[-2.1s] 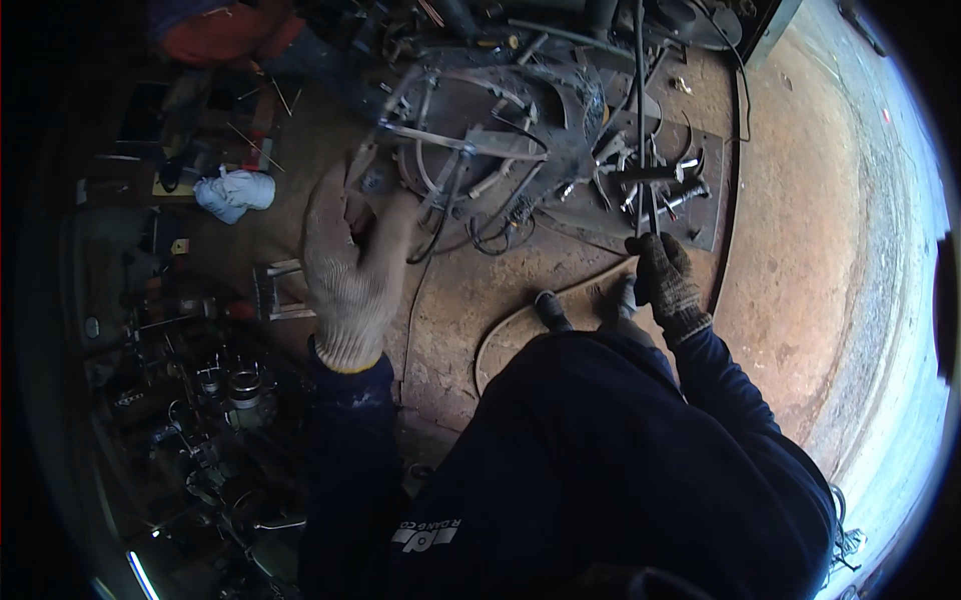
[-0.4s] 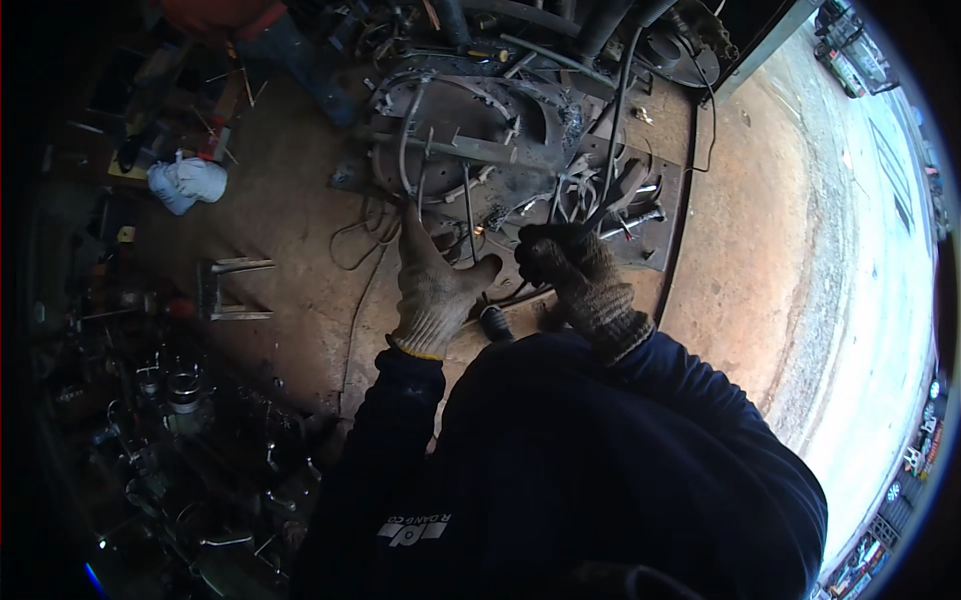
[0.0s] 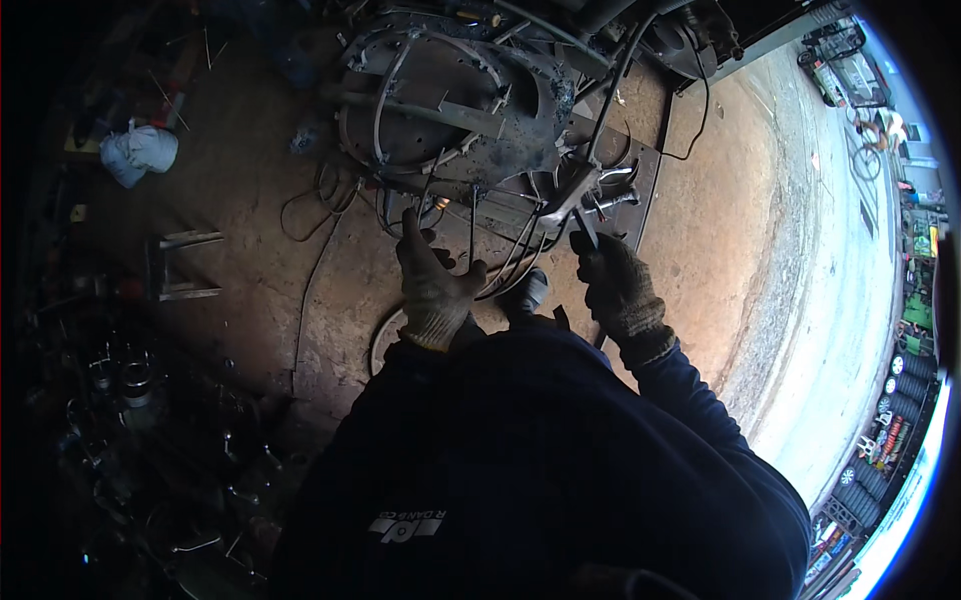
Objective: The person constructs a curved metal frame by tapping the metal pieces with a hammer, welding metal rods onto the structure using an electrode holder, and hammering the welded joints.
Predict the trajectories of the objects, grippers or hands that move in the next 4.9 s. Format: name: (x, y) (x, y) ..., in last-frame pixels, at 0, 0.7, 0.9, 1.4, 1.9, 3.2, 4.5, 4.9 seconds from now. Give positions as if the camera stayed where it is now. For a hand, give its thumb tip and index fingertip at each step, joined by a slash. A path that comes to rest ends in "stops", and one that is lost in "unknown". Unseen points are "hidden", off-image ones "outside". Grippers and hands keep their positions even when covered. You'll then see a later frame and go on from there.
curved metal rod frame: (471, 228) (482, 222) (481, 227) (478, 222) (472, 224) (474, 221) (419, 101) (415, 150)
metal hammer: (577, 206) (542, 189) (537, 195) (555, 199) (528, 199) (521, 194) (611, 211) (604, 218)
left hand: (479, 265)/(410, 209) (472, 255)/(421, 188) (477, 260)/(422, 195) (474, 256)/(413, 195) (474, 255)/(411, 194) (479, 260)/(411, 196) (374, 151)/(356, 95) (462, 247)/(487, 207)
right hand: (584, 255)/(577, 245) (542, 233)/(545, 226) (542, 239)/(547, 231) (545, 238)/(542, 226) (514, 235)/(517, 224) (513, 232)/(520, 230) (596, 245)/(586, 256) (593, 255)/(589, 266)

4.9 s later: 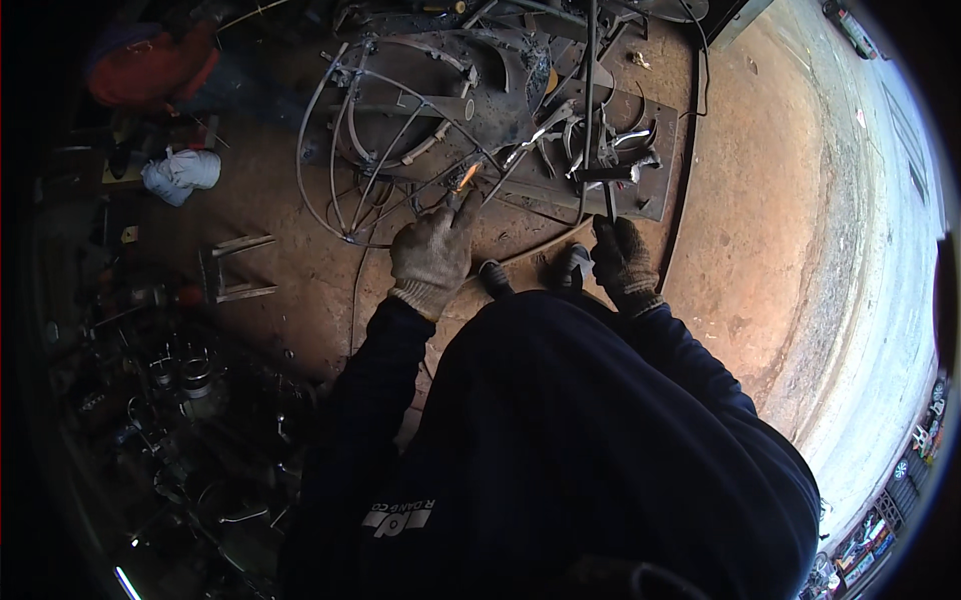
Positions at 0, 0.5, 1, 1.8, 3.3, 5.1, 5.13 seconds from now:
curved metal rod frame: (393, 147) (394, 146) (393, 147) (401, 141) (406, 139) (413, 127) (417, 138)
metal hammer: (607, 184) (557, 155) (540, 159) (565, 157) (498, 165) (597, 157) (594, 162)
left hand: (454, 229)/(469, 188) (455, 231)/(473, 193) (438, 234)/(445, 194) (312, 164)/(338, 151) (395, 180)/(385, 148) (347, 235)/(331, 156) (360, 237)/(345, 167)
right hand: (598, 224)/(598, 237) (497, 202)/(493, 203) (472, 215)/(469, 215) (512, 198)/(518, 197) (516, 209)/(521, 189) (586, 204)/(586, 204) (583, 206)/(583, 206)

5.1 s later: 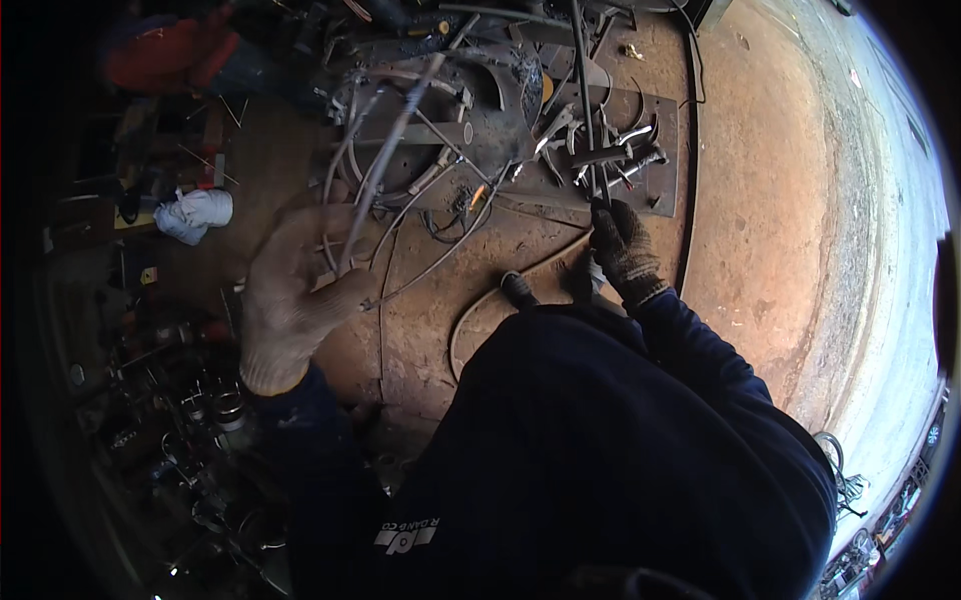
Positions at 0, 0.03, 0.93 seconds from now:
curved metal rod frame: (408, 172) (415, 182) (388, 217)
metal hammer: (599, 167) (596, 172) (539, 173)
left hand: (360, 287)/(333, 211) (373, 286)/(349, 218) (370, 297)/(344, 244)
right hand: (594, 216)/(594, 215) (591, 219)/(592, 217) (546, 228)/(546, 220)

